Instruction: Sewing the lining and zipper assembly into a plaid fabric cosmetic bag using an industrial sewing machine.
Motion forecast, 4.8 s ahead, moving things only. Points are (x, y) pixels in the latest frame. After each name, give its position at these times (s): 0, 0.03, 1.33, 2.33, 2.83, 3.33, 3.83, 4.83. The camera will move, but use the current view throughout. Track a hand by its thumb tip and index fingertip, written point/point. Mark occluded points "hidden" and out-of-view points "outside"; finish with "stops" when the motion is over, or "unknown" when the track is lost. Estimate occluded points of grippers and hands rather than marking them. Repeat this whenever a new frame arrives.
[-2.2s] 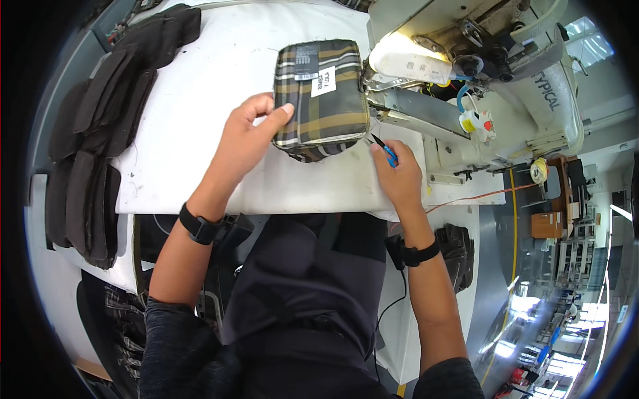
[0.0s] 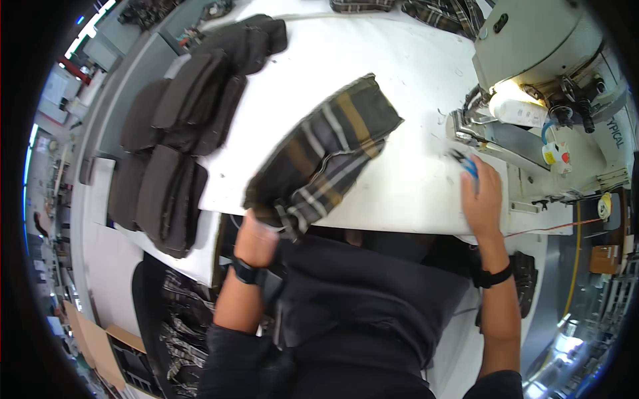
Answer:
plaid zippered cosmetic bag: (321, 155) (315, 153) (333, 166) (340, 193) (378, 181) (379, 197) (357, 195) (356, 188)
left hand: (282, 183)/(279, 184) (279, 196)/(280, 192) (280, 188)/(277, 190) (325, 167)/(320, 194) (378, 233)/(350, 233) (373, 240)/(366, 238) (360, 231)/(336, 242) (362, 231)/(345, 243)
right hand: (462, 173)/(467, 160) (471, 175)/(476, 160) (471, 174)/(473, 161) (352, 259)/(359, 208) (385, 238)/(392, 199) (397, 239)/(388, 206) (384, 242)/(396, 193) (380, 232)/(375, 201)

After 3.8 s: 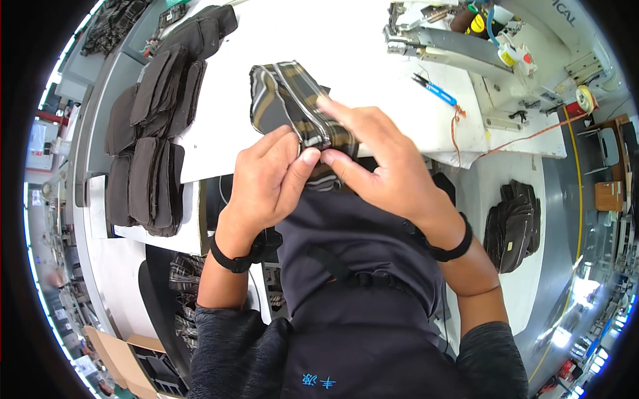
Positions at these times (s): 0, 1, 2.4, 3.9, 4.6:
plaid zippered cosmetic bag: (300, 115) (300, 111) (323, 127) (323, 164) (342, 154)
left hand: (313, 151)/(292, 165) (313, 149)/(299, 163) (345, 192)/(316, 194) (276, 152)/(291, 97) (308, 135)/(317, 95)
right hand: (337, 156)/(331, 102) (333, 149)/(323, 121) (365, 172)/(357, 144) (359, 193)/(341, 174) (353, 165)/(356, 108)

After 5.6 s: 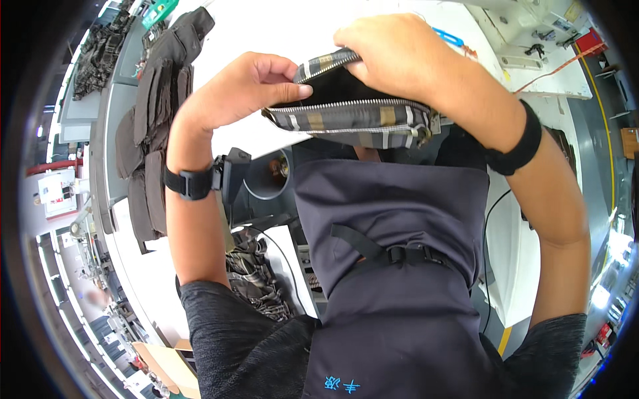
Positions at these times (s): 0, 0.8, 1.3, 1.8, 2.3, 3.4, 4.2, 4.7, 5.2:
plaid zippered cosmetic bag: (351, 103) (341, 80) (349, 87) (340, 130) (344, 142) (354, 148) (358, 137) (288, 128) (259, 39)
left hand: (305, 93)/(299, 94) (285, 69)/(295, 87) (326, 90)/(359, 13) (339, 63)/(348, 40) (314, 101)/(337, 79) (331, 113)/(348, 88) (316, 90)/(317, 74) (231, 117)/(257, 109) (208, 42)/(221, 64)
right hand: (356, 59)/(352, 48) (361, 150)/(332, 113) (359, 156)/(351, 144) (368, 90)/(368, 59) (377, 67)/(361, 59) (385, 84)/(370, 58) (371, 86)/(363, 43) (306, 163)/(274, 141) (402, 110)/(394, 97)

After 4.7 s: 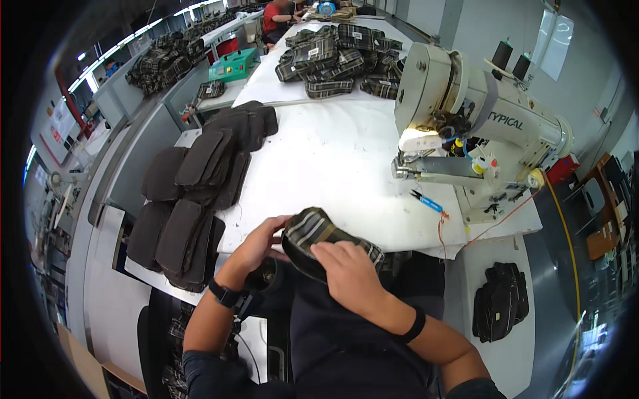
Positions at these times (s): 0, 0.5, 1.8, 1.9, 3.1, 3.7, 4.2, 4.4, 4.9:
plaid zippered cosmetic bag: (321, 242) (319, 172) hidden hidden hidden hidden hidden hidden hidden
plaid zipper gusset loop: hidden hidden hidden hidden (179, 383) (184, 393) (304, 246) (368, 225) (346, 242)
left hand: (282, 217)/(296, 219) (287, 154)/(284, 174) (140, 295)/(138, 293) (151, 311)/(150, 311) (179, 385)/(188, 394) (163, 394)/(169, 389) (293, 286)/(285, 254) (364, 258)/(361, 238) (318, 223)/(321, 210)
right hand: (330, 268)/(316, 248) (395, 249)/(392, 241) (410, 289)/(406, 287) (410, 289)/(406, 286) (418, 291)/(413, 288) (412, 290)/(406, 286) (388, 294)/(384, 284) (366, 279)/(370, 264) (378, 293)/(389, 292)

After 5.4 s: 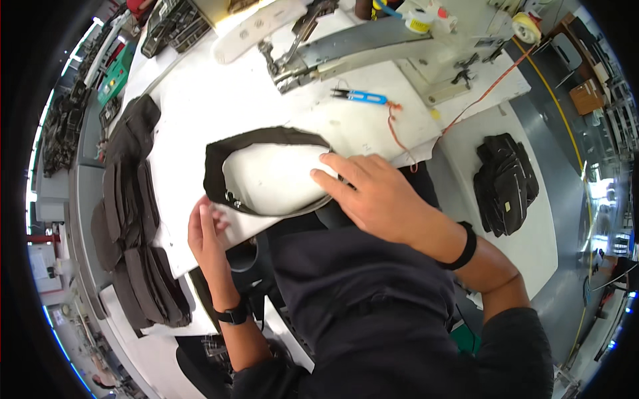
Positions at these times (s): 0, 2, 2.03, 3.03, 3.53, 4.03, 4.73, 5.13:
plaid zipper gusset loop: (270, 172) (286, 158) (284, 157) (346, 182) (340, 187) stops
plaid fabric panel: hidden (229, 311) (229, 282) (267, 177) (264, 181) (264, 183) stops
left hand: (206, 203)/(210, 192) (227, 146)/(246, 135) (228, 144)/(248, 133) (239, 156)/(237, 150) (243, 154)/(227, 154) (243, 152)/(229, 152) (240, 153)/(241, 149) (242, 159)/(243, 153)
right hand: (350, 197)/(333, 177) (292, 273)/(272, 270) (277, 263)/(265, 257) (275, 143)/(283, 138) (277, 143)/(285, 137) (282, 146)/(289, 138) (302, 137)/(306, 133) (300, 136)/(310, 131)

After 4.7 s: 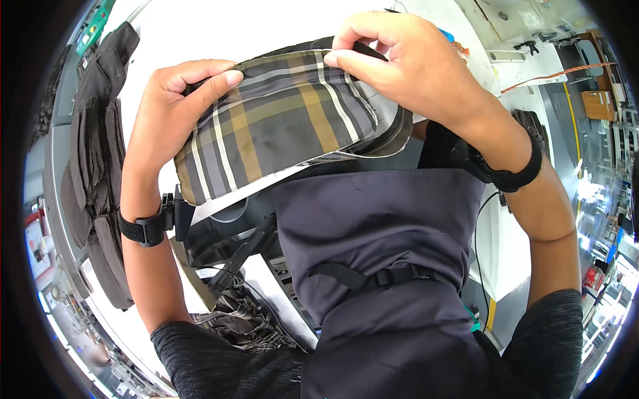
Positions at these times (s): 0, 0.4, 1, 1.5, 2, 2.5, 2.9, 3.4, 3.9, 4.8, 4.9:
plaid zipper gusset loop: (389, 138) (390, 137) (297, 79) (290, 87) (294, 103) (396, 162) (396, 167) (396, 169) (307, 100) (415, 170) (416, 167)
plaid fabric panel: (278, 125) (278, 124) (288, 146) (294, 156) (296, 172) (296, 154) (297, 158) (298, 158) (304, 166) (290, 154) (289, 152)
left hand: (234, 79)/(235, 75) (237, 88)/(238, 80) (219, 120)/(223, 91) (225, 139)/(232, 106) (228, 158)/(236, 129) (232, 117)/(238, 95) (231, 122)/(237, 102) (234, 123)/(242, 100) (233, 134)/(242, 110) (266, 95)/(271, 81) (269, 93)/(276, 83)
right hand: (341, 58)/(344, 55) (338, 56)/(351, 53) (365, 94)/(366, 70) (384, 117)/(380, 91) (387, 132)/(385, 116) (356, 87)/(363, 81) (356, 94)/(364, 85) (358, 95)/(365, 83) (365, 111)/(371, 96) (301, 92)/(311, 79) (309, 91)/(326, 92)

